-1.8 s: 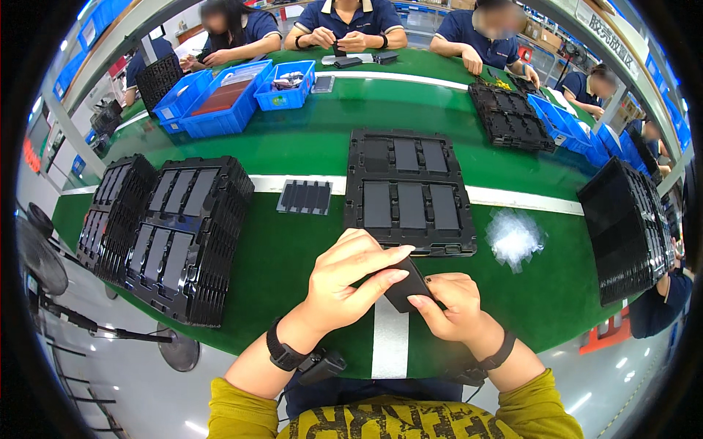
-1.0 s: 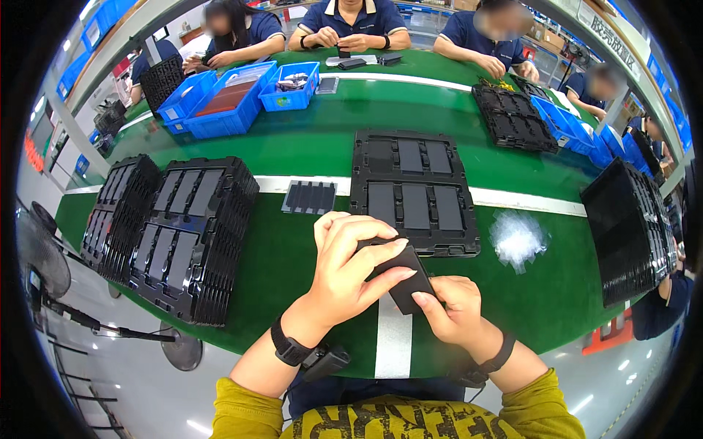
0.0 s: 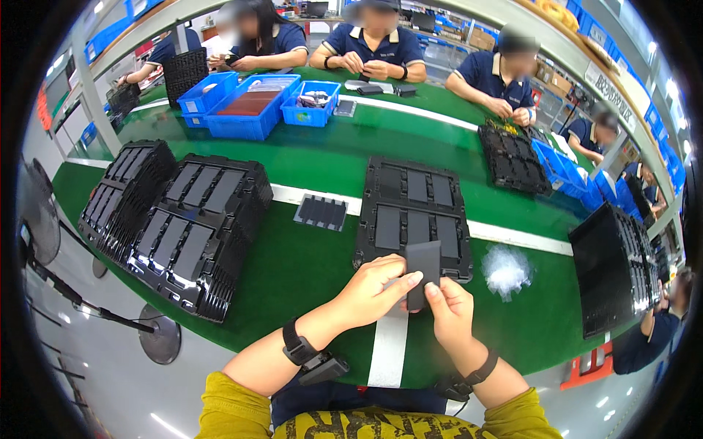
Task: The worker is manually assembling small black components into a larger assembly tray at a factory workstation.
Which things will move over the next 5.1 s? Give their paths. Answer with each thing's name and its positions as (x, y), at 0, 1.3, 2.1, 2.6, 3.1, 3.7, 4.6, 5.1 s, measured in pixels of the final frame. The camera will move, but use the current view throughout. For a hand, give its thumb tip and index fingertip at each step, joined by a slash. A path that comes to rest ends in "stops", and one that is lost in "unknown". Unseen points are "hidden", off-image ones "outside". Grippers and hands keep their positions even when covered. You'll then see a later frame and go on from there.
black rectangular battery: (423, 274) (398, 181) (387, 153) (205, 182) (181, 190) (181, 179) stops
black plastic six-slot tray: (415, 214) (417, 212) (419, 187) (235, 212) (201, 224) (191, 212) stops
left hand: (415, 276)/(423, 269) (405, 273)/(379, 220) (397, 261)/(366, 202) (223, 309)/(182, 253) (178, 301)/(140, 264) (136, 257)/(134, 243) (178, 251)/(176, 238) (341, 216)/(343, 207)
right hand: (431, 282)/(419, 284) (429, 183)/(434, 184) (475, 193)/(469, 194) (302, 206)/(300, 206) (249, 245)/(272, 218) (215, 304)/(201, 267) (469, 201)/(459, 193) (466, 241)/(467, 230)

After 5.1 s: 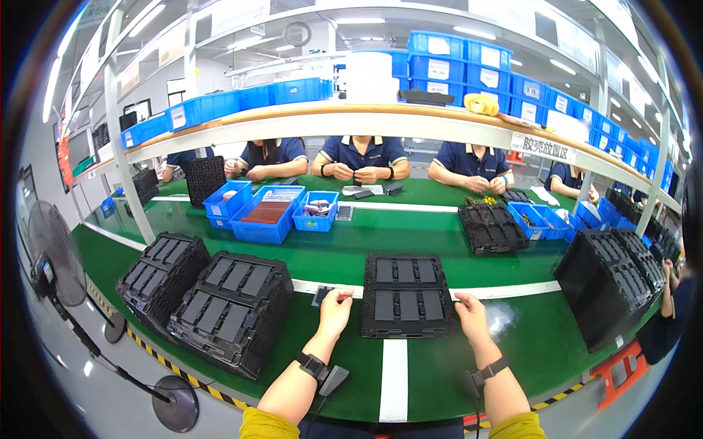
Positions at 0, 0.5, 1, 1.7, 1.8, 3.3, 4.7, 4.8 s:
clear sheet of black adhesive strips: (324, 296) (336, 295) (383, 299) (410, 326) (410, 326) (387, 356) (377, 351) (377, 351)
transparent protective film: hidden hidden hidden (408, 331) (409, 331) (485, 317) hidden hidden
left hand: (349, 298)/(351, 292) (342, 305)/(334, 289) (380, 315)/(374, 296) (396, 332)/(389, 302) (396, 332)/(389, 303) (377, 356)/(368, 344) (384, 351)/(373, 309) (384, 349)/(374, 307)
right hand: (456, 303)/(455, 294) (449, 309)/(449, 301) (437, 309)/(438, 303) (422, 327)/(427, 322) (420, 328)/(426, 323) (487, 311)/(494, 308) (444, 299)/(456, 297) (443, 304)/(452, 300)

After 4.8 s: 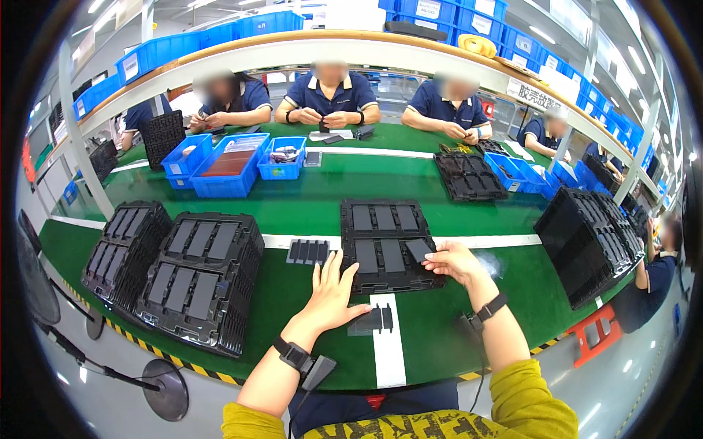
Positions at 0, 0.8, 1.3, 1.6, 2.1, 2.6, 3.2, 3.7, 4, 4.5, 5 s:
black rectangular battery: (421, 252) (389, 292) (387, 297) (388, 299) (390, 303) (396, 301) (393, 304) (393, 304) (400, 290) (413, 289) (409, 293)
left hand: (367, 310)/(353, 264) (389, 296)/(392, 269) (388, 303)/(392, 274) (386, 304)/(396, 273) (371, 289)/(398, 280) (365, 288)/(394, 284) (367, 290)/(391, 287) (360, 274)/(387, 254) (391, 301)/(391, 256) (392, 304)/(391, 263) (378, 334)/(382, 309)
right hand: (426, 257)/(434, 253) (397, 312)/(386, 315) (396, 316)/(386, 320) (396, 318)/(388, 324) (395, 324)/(387, 331) (396, 326)/(387, 333) (388, 330)/(382, 338) (392, 325)/(384, 330) (415, 308)/(396, 310) (438, 311)/(404, 309) (434, 322)/(420, 304)

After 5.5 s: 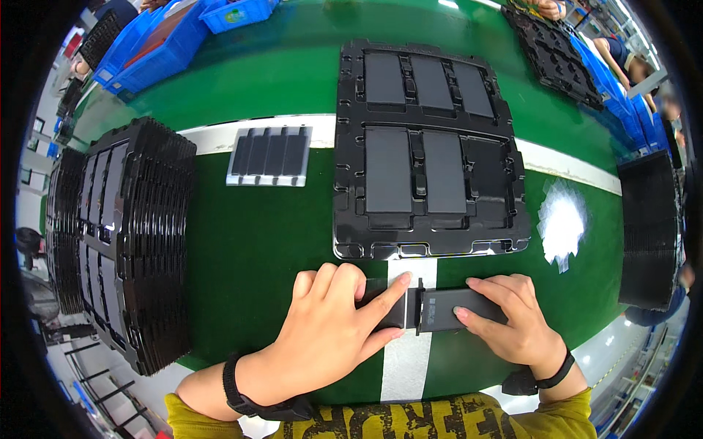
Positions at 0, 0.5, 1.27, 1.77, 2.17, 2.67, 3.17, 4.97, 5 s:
clear sheet of black adhesive strips: (390, 306) (388, 308) hidden hidden hidden (386, 308) (384, 306) (377, 335) (377, 335)
black adhesive strip: (414, 306) (410, 311) (409, 313) (409, 313) (410, 312) (409, 309) (407, 308) (457, 246) (458, 245)
right hand: (476, 325)/(460, 310) (473, 328)/(456, 312) (474, 330)/(455, 312) (474, 330)/(456, 312) (474, 330)/(456, 312) (472, 329)/(455, 309) (473, 326)/(455, 307) (459, 329)/(435, 308) (458, 330)/(435, 308)

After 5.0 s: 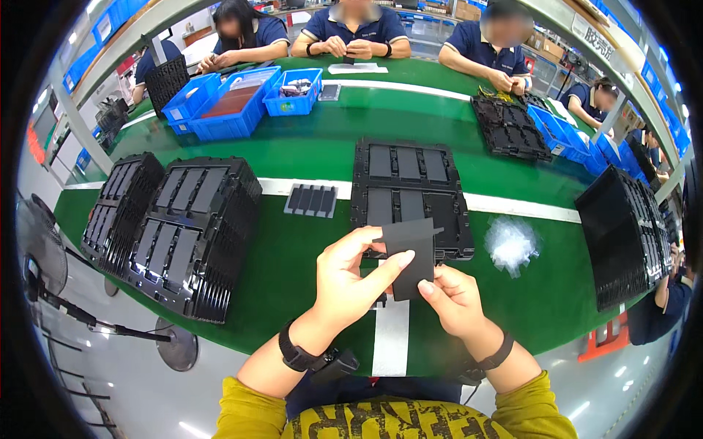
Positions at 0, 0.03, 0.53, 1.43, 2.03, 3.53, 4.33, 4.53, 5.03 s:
black rectangular battery: (412, 263) (412, 264) (414, 279) (403, 274) (414, 272) (415, 273) (423, 278) (421, 280) (425, 287)
black adhesive strip: (408, 226) (408, 226) (396, 236) (393, 248) hidden hidden (430, 245) (425, 248) (433, 258)
left hand: (406, 255)/(399, 232) (406, 257)/(399, 234) (411, 288)/(377, 200) (411, 276)/(421, 253) (421, 283)/(434, 255) (417, 295)/(437, 242) (414, 277)/(413, 245) (415, 279)/(415, 252) (419, 285)/(420, 267)
right hand: (421, 287)/(405, 275) (420, 287)/(405, 275) (434, 274)/(405, 276) (418, 283)/(404, 284) (447, 271)/(451, 266) (436, 285)/(441, 282) (432, 275)/(445, 281) (431, 278)/(444, 283) (435, 269)/(446, 267)

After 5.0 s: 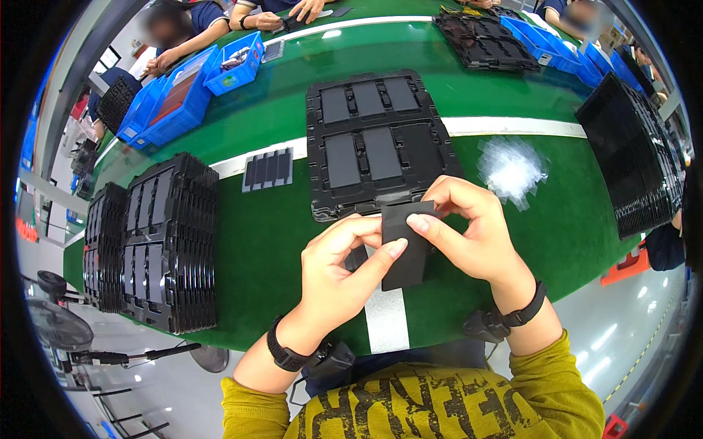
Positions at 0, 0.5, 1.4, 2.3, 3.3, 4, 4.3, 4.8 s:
black rectangular battery: (405, 247) (396, 238) (388, 241) (385, 266) (374, 289) (391, 260) (395, 261) (392, 268)
black adhesive strip: (408, 209) (396, 196) (401, 201) hidden hidden hidden hidden hidden
left hand: (397, 245)/(394, 223) (385, 234)/(381, 214) (375, 215)/(395, 224) (391, 286)/(387, 263) (386, 253)/(407, 278) (395, 259)/(412, 208) (392, 258)/(408, 209) (392, 266)/(407, 218)
right hand: (413, 222)/(428, 215) (417, 229)/(422, 228) (428, 235)/(432, 236) (414, 277)/(429, 280) (387, 309)/(364, 273) (390, 254)/(402, 255) (395, 257)/(408, 257) (393, 260)/(394, 258)

